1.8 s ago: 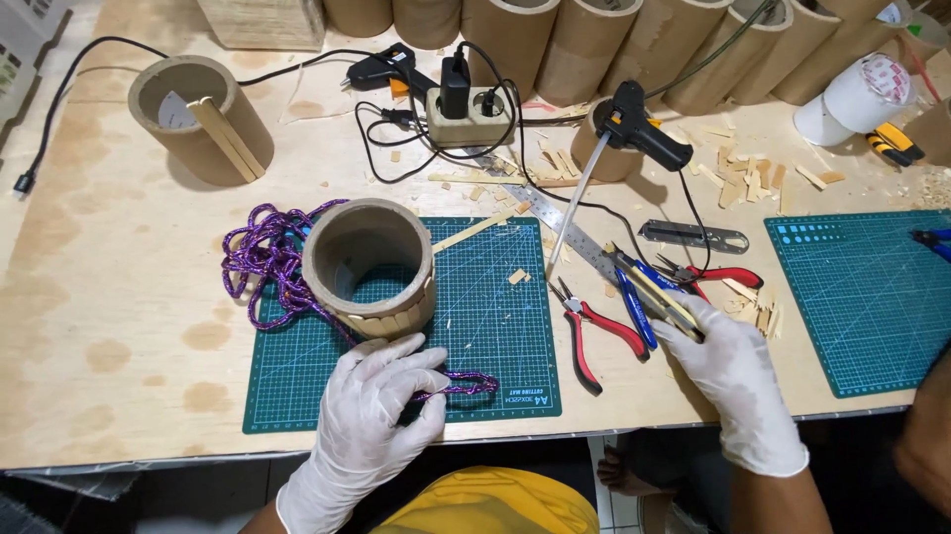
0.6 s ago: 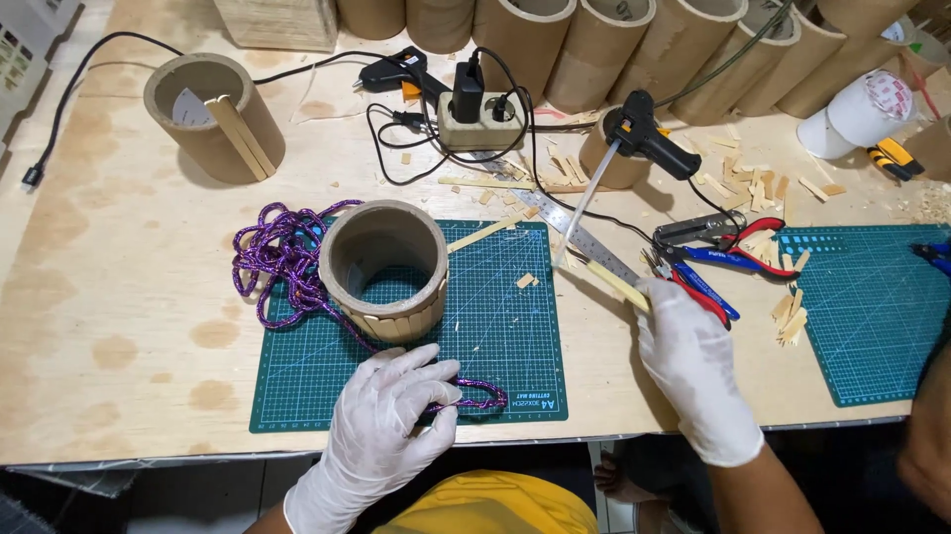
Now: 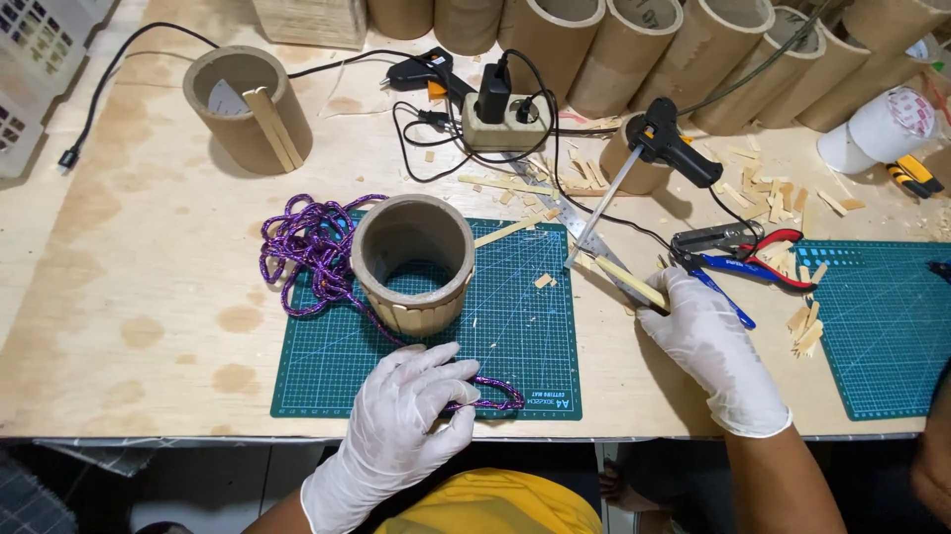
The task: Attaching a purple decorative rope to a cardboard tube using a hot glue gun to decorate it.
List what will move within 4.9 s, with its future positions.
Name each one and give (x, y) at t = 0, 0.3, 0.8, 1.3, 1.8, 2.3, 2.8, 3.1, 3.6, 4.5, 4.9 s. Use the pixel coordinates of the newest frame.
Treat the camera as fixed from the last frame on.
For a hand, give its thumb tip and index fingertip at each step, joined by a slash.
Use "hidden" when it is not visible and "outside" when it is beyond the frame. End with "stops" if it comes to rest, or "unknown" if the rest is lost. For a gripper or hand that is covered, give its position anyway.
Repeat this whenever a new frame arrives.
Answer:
pale yellow utility knife: (630, 282) (627, 277) (626, 277) (625, 278) (617, 316) (582, 401) (617, 425) (581, 441) (572, 437) (563, 425) (560, 422)
long purple rope: (487, 387) (486, 390) (483, 392) (483, 392) (487, 389) (493, 391) (569, 382) (543, 366) (536, 361) stops
steel ruler: (590, 240) (585, 237) (585, 233) (585, 234) (577, 262) (529, 285) stops
red-handled pliers: (672, 274) hidden hidden hidden (657, 291) (665, 329) stops
left hand: (467, 401)/(467, 394) (464, 405)/(464, 399) (458, 409)/(460, 401) (459, 408)/(461, 401) (461, 407)/(463, 401) (469, 411)/(468, 403) (554, 387)/(554, 383) (535, 386)/(527, 381) (531, 386)/(521, 372) (527, 386)/(531, 371) (527, 389)/(521, 385)
right hand: (642, 313)/(645, 291) (638, 310)/(656, 304) (645, 313)/(662, 294) (643, 314)/(664, 294) (637, 342)/(625, 319) (585, 415)/(561, 388) (630, 474)/(624, 417) (608, 489)/(592, 433) (591, 490)/(582, 434) (588, 476)/(569, 421) (581, 487)/(569, 424)

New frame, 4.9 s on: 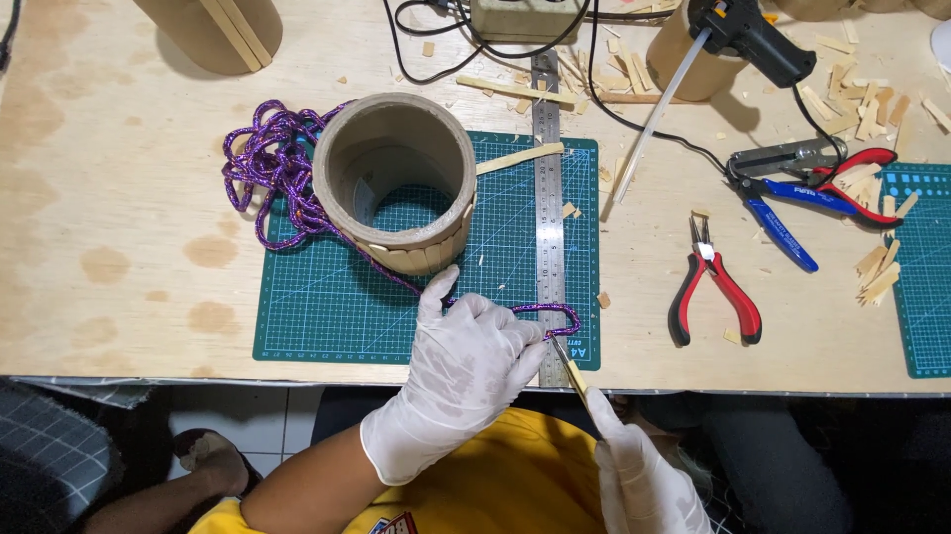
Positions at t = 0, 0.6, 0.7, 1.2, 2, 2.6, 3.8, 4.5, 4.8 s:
right hand: (600, 455)/(591, 390) (602, 442)/(593, 397) (607, 446)/(597, 401) (610, 445)/(601, 397) (612, 434)/(604, 392) (617, 448)/(611, 385) (620, 473)/(603, 400) unknown

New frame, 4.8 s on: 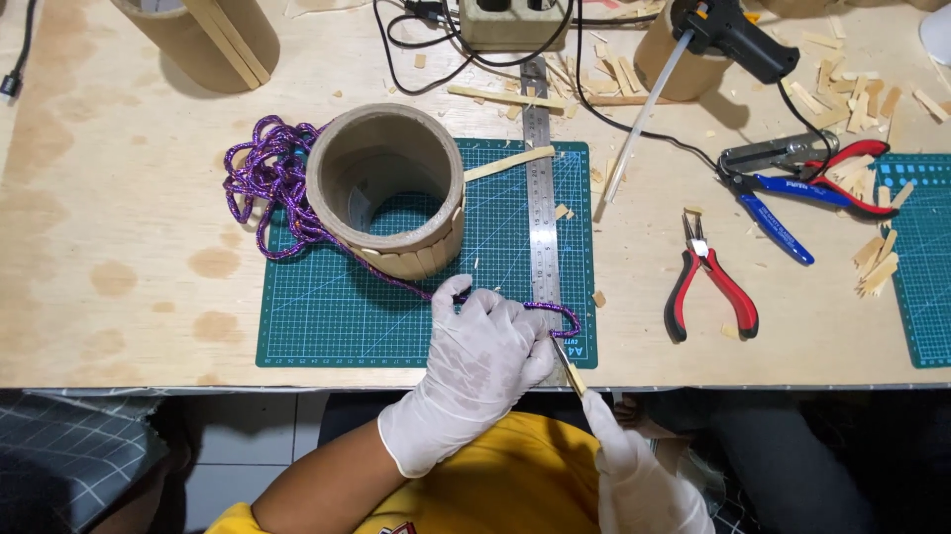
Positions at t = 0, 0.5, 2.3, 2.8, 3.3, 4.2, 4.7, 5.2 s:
pale yellow utility knife: (575, 378) (581, 380) hidden hidden (582, 387) (585, 391) stops
long purple rope: (550, 306) (556, 304) (549, 309) (562, 313) (561, 312) (576, 311) (575, 303) (564, 306)
left hand: (539, 329)/(545, 325) (542, 335)/(537, 330) (543, 342)/(535, 347) (535, 344)/(529, 355) (534, 346)/(524, 349) (547, 338)/(543, 336) (541, 337)/(538, 346) (541, 341)/(530, 352)
right hand: (529, 511)/(551, 436) (616, 446)/(600, 389) unknown

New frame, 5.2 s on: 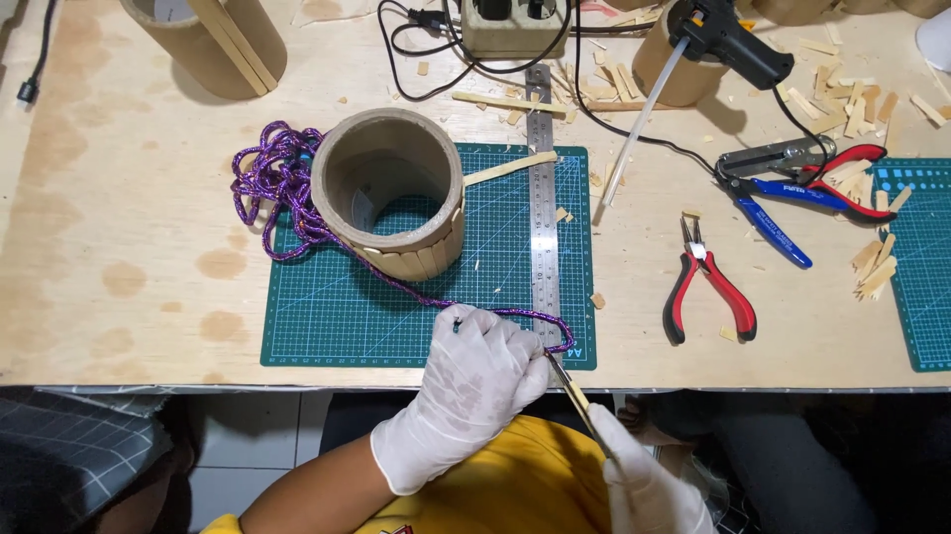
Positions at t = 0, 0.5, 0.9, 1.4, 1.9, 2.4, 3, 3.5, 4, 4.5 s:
pale yellow utility knife: (581, 403) (633, 408) (615, 384) (636, 391) (645, 397) (613, 355) (665, 335) (684, 222) (704, 226) (704, 226)
long purple rope: (541, 316) (542, 312) (532, 305) (529, 319) (441, 319) (463, 302) (455, 271) stops
short purple rope piece: hidden hidden hidden hidden hidden hidden (519, 317) (517, 290) (568, 331) (556, 336)
left hand: (532, 349)/(521, 360) (541, 354)/(534, 352) (533, 365)/(522, 346) (540, 385)/(529, 286) (547, 404)/(572, 356) (533, 356)/(537, 348) (497, 338)/(501, 332) (512, 314)/(539, 299) (544, 343)/(565, 319) (548, 348)/(568, 322)
right hand: (618, 456)/(599, 404) (636, 463)/(647, 399) (642, 420)/(641, 391) (637, 443)/(649, 408) (668, 413)/(690, 391) (640, 375)/(654, 350) (737, 353)/(745, 344) (707, 252)/(720, 218) (573, 362)/(568, 289) (567, 358)/(561, 328)

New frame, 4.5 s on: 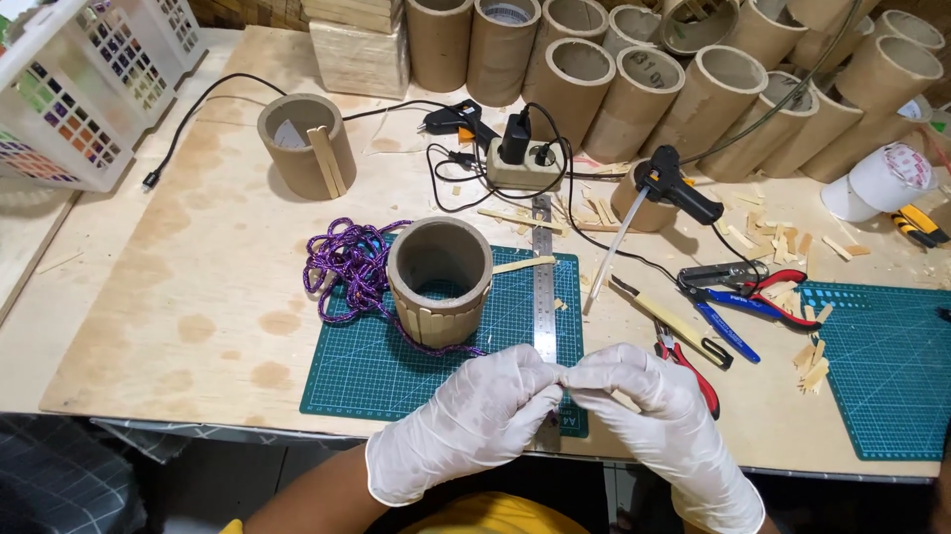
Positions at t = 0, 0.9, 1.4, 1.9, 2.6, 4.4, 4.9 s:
short purple rope piece: (562, 383) (529, 353) (521, 359) (502, 384) (505, 368) (432, 259) (430, 255)
black hot glue gun with long glue stick: (672, 184) (672, 184) (672, 184) (672, 184) (672, 184) (565, 297) (551, 275)
cardboard tube clad in wooden sticks: (440, 282) (440, 282) (440, 282) (440, 282) (440, 282) (441, 234) (438, 232)
left hand: (555, 392)/(570, 375) (489, 354)/(497, 332) (472, 360)/(493, 338) (454, 379)/(475, 366) (462, 370)/(476, 336) (407, 233)/(420, 237) (405, 231)/(416, 235)
right hand: (570, 400)/(566, 374) (559, 372)/(565, 358) (550, 378)/(551, 368) (535, 399)/(541, 397) (542, 379)/(548, 374) (591, 294)/(550, 297) (548, 317)/(537, 308)

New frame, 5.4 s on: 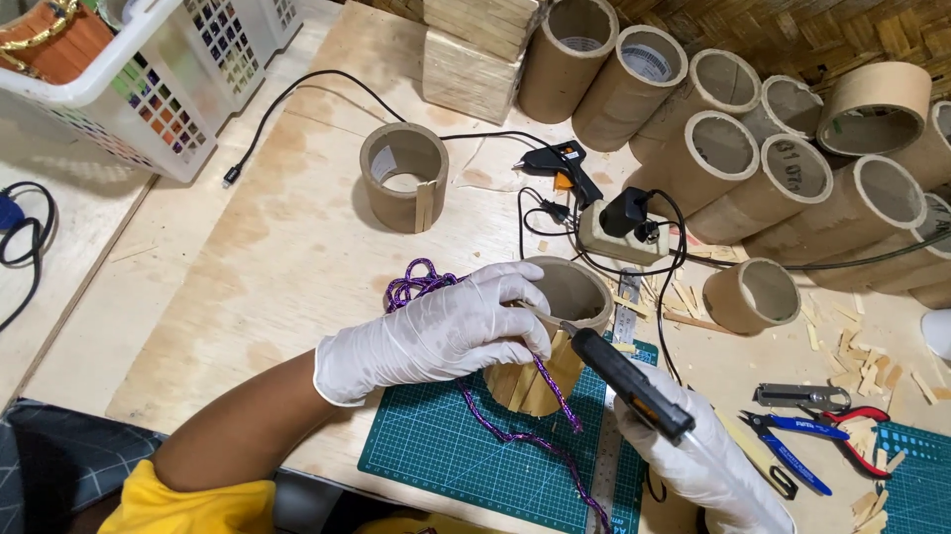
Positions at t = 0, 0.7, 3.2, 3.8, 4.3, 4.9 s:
black hot glue gun with long glue stick: (633, 384) (627, 398) (654, 388) (647, 386) stops
left hand: (535, 356)/(542, 357) (533, 354)/(543, 353) (532, 353)/(540, 353) (527, 348)/(538, 348) (527, 342)/(536, 343) (527, 338)/(537, 340)
right hand: (622, 409)/(614, 370) (629, 439)/(625, 359) (656, 413)/(648, 388) (641, 414)/(638, 380) (635, 412)/(634, 379) (634, 411)/(632, 388)

